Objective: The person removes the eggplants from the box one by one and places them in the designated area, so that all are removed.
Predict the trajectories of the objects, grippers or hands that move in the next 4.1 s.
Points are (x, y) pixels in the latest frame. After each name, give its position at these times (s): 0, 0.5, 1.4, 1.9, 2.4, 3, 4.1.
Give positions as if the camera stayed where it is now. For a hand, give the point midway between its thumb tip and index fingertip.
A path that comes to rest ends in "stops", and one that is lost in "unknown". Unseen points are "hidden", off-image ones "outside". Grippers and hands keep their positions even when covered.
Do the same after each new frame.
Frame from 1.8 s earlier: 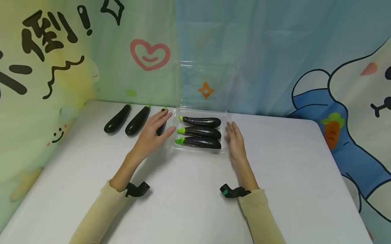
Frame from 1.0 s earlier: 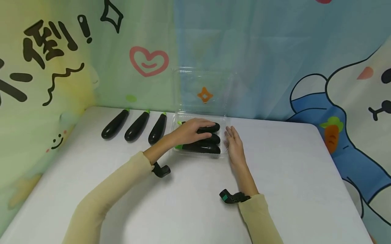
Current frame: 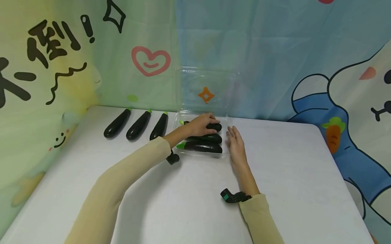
dark purple eggplant with green stem: (203, 127) (203, 126) (203, 128) (202, 128) (204, 122) (198, 157) (173, 167)
left hand: (223, 127) (223, 128) (222, 128) (222, 128) (226, 122) (219, 153) (197, 163)

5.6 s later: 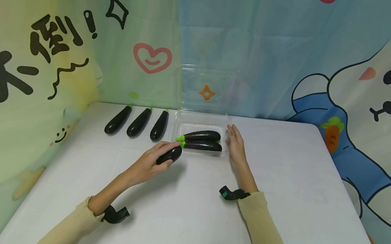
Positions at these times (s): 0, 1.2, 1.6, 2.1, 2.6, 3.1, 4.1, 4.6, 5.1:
dark purple eggplant with green stem: (162, 161) (160, 161) (159, 160) (157, 162) (155, 160) (155, 155) (160, 148) (156, 150) (151, 150)
left hand: (181, 150) (177, 148) (175, 145) (172, 145) (161, 144) (158, 144) (161, 149) (158, 152) (159, 146)

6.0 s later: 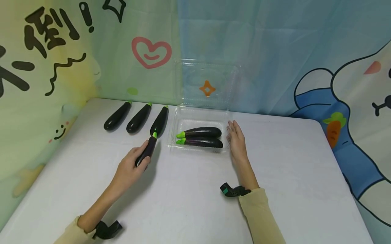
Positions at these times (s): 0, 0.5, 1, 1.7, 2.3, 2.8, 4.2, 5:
dark purple eggplant with green stem: (145, 156) (144, 160) (145, 162) (145, 163) stops
left hand: (154, 148) (154, 152) (155, 153) (156, 153) (154, 152) (154, 152) (173, 156) (188, 153)

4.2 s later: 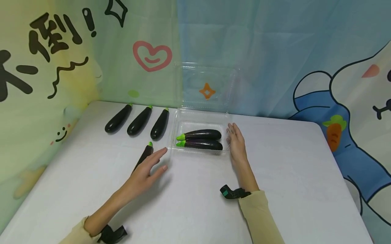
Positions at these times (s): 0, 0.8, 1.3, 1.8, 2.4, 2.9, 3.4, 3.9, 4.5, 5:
dark purple eggplant with green stem: (201, 135) (201, 135) (201, 135) (201, 135) (201, 135) (201, 135) (201, 135) (200, 128) (160, 161) (144, 165)
left hand: (173, 157) (188, 154) (197, 155) (205, 147) (220, 132) (226, 134) (224, 135) (224, 128) (188, 157) (174, 158)

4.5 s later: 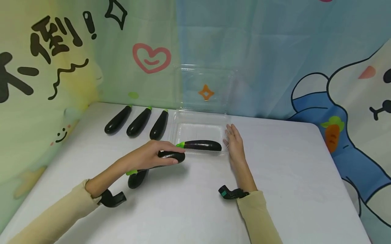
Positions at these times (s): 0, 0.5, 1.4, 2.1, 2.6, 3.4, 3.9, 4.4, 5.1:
dark purple eggplant with green stem: (159, 161) (143, 165) (138, 158) (140, 157) (140, 155) (137, 155) (132, 155) (125, 155) (121, 153)
left hand: (187, 157) (173, 158) (160, 151) (162, 148) (161, 147) (155, 146) (149, 145) (142, 144) (140, 142)

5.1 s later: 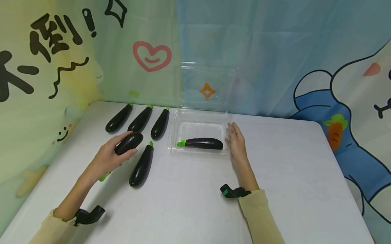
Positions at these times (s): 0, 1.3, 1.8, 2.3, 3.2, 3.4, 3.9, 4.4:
dark purple eggplant with green stem: (122, 152) (112, 152) (112, 153) (110, 145) (113, 142) stops
left hand: (141, 141) (129, 136) (127, 136) (122, 132) (116, 143) (121, 145) stops

